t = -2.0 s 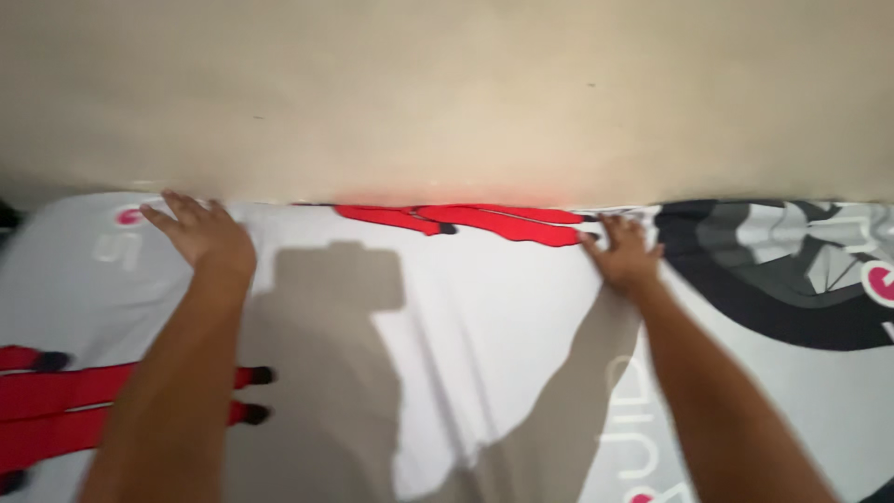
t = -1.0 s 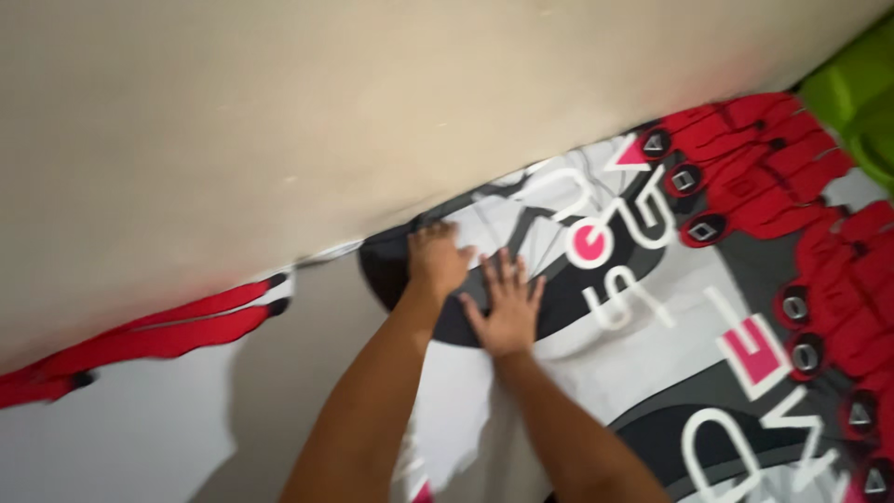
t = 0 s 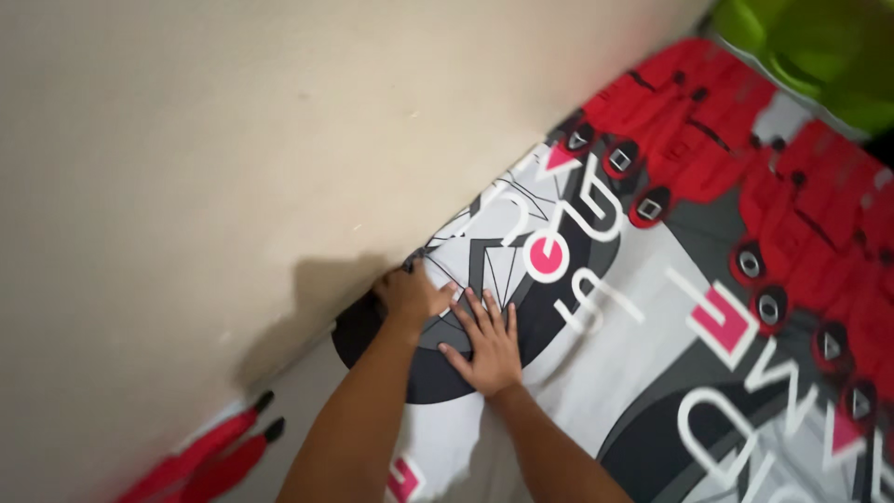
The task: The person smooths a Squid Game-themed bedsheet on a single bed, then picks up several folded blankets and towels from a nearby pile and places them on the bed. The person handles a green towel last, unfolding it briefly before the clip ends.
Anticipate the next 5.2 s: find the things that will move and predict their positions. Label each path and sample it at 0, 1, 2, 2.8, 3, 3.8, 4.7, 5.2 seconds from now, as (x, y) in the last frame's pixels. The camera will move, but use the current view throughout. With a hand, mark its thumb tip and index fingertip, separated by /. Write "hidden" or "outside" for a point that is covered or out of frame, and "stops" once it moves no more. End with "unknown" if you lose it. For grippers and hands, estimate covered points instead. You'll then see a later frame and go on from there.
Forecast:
left hand: (457, 287)/(414, 258) (434, 383)/(410, 336) (428, 360)/(398, 326) (484, 275)/(460, 252) (516, 271)/(471, 241) (578, 222)/(565, 213) (586, 212)/(547, 163) (565, 211)/(547, 183)
right hand: (444, 345)/(457, 300) (478, 361)/(469, 329) (557, 342)/(585, 305) (520, 357)/(558, 330) (524, 358)/(560, 331) (519, 350)/(555, 328) (500, 361)/(536, 340) (569, 209)/(573, 173)

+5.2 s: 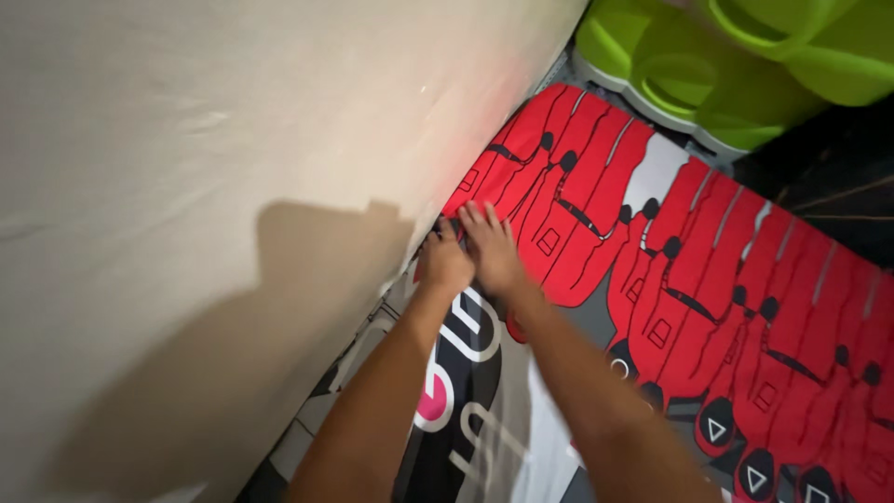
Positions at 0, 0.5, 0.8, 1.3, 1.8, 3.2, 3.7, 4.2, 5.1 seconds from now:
left hand: (467, 249)/(441, 220) (486, 255)/(443, 208) (447, 303)/(402, 270) (479, 410)/(467, 362) outside outside outside outside unknown
right hand: (468, 250)/(463, 209) (446, 213)/(448, 196) (455, 293)/(445, 253) (560, 467)/(591, 430) outside outside unknown

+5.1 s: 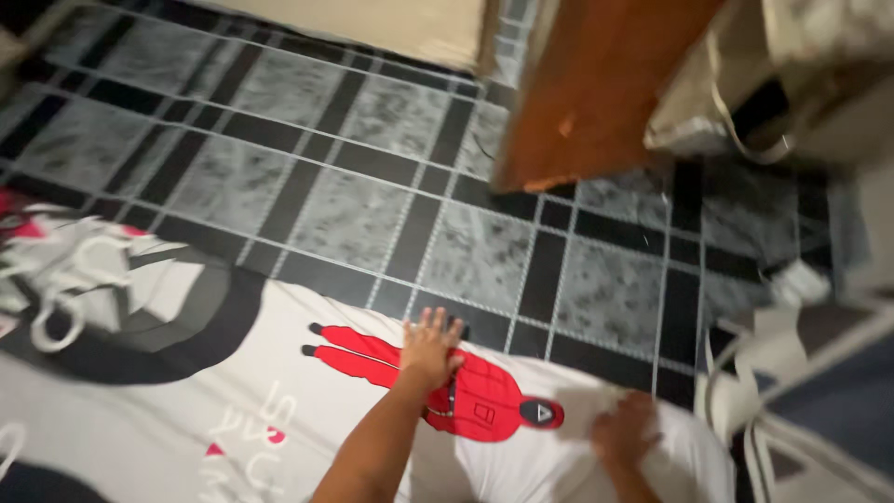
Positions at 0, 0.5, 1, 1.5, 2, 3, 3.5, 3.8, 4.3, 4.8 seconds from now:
left hand: (463, 358)/(459, 318) (258, 370)/(211, 309) outside outside outside unknown
right hand: (594, 414)/(635, 382) (366, 391)/(380, 311) (56, 375)/(19, 266) outside outside unknown

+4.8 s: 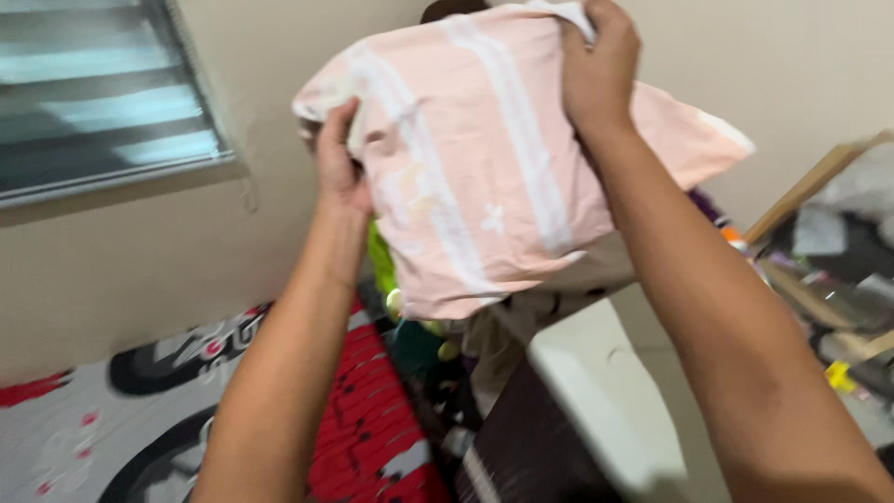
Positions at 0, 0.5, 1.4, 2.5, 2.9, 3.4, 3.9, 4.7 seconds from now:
pink and white striped pillow: (482, 156) (335, 370) (393, 462) (393, 462) (393, 462) (393, 462) (393, 462) hidden
folded Hello Kitty and floral blanket bundle: (502, 225) (502, 225) (502, 225) (550, 187) (552, 168) (476, 143) (303, 274) (391, 385)
left hand: (352, 102)/(375, 85) (251, 319)/(272, 312) (343, 452)/(335, 428) (517, 212)/(498, 243) (528, 148)/(534, 148) (429, 64)/(452, 66) (256, 222)/(288, 198) (345, 445)/(348, 445)
right hand: (567, 13)/(574, 4) (398, 266)/(400, 261) (441, 453)/(446, 409) (539, 249)/(559, 194) (557, 161)/(572, 138) (576, 80)/(570, 87) (433, 248)/(417, 266) (468, 397)/(491, 357)

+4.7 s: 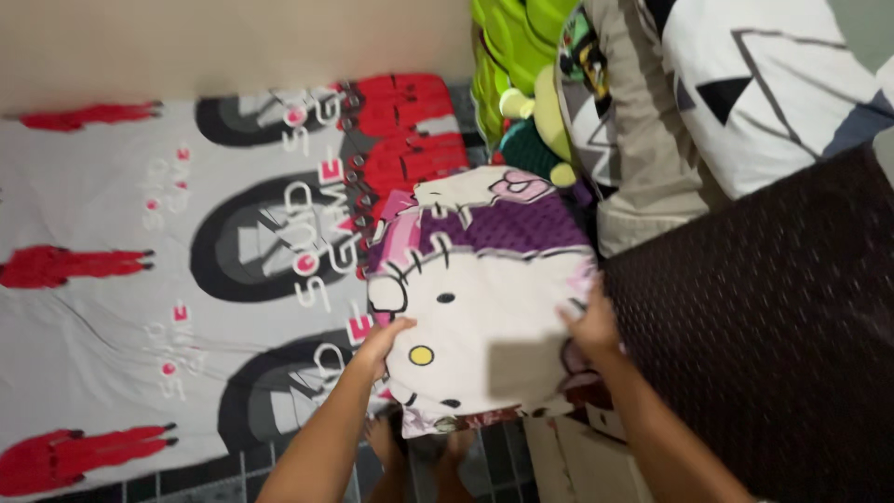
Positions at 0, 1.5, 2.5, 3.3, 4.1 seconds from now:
folded Hello Kitty and floral blanket bundle: (482, 293) (561, 213) (561, 213) (561, 213) hidden
white pillow with triangle pattern: (775, 91) outside outside (478, 230) (554, 203)
left hand: (413, 328)/(414, 324) (732, 82)/(683, 84) (393, 20)/outside (440, 314)/(434, 288) (612, 137)/(601, 116)
right hand: (554, 311)/(594, 273) (746, 155)/(762, 183) (615, 133)/(598, 130) (541, 312)/(565, 265) (641, 146)/(669, 154)

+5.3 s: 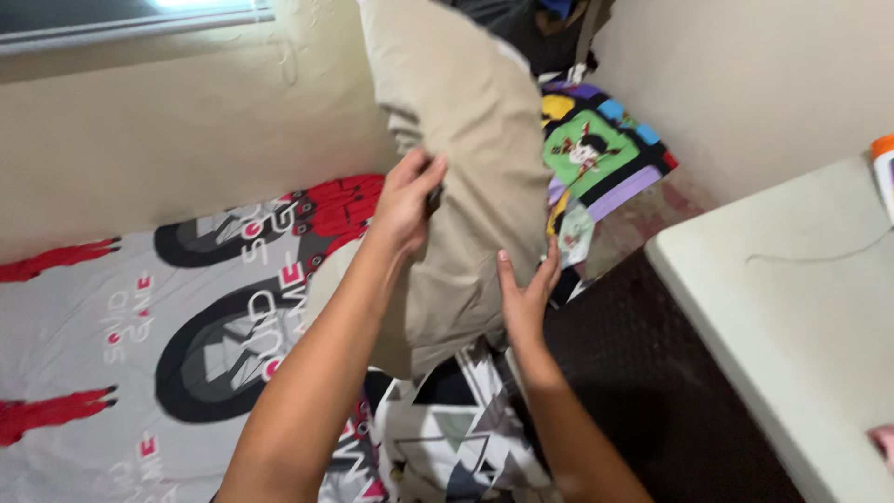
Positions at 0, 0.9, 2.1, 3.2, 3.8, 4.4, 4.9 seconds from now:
beige pillow: (454, 196) (436, 387) (449, 323) stops
floral pillow in colorful cartoon pillowcase: (608, 161) (608, 161) (598, 176) (517, 169) (374, 284) (328, 318) (435, 363)
left hand: (444, 160)/(450, 159) (384, 389)/(397, 389) (529, 192)/(523, 176) (475, 156)/(479, 159) (412, 256)/(426, 280) (404, 260)/(418, 274) (542, 303)/(529, 322)
right hand: (504, 260)/(551, 243) (446, 375)/(461, 335) (574, 230)/(613, 234) (577, 142)/(580, 138) (408, 251)/(439, 244) (328, 415)/(362, 377) outside

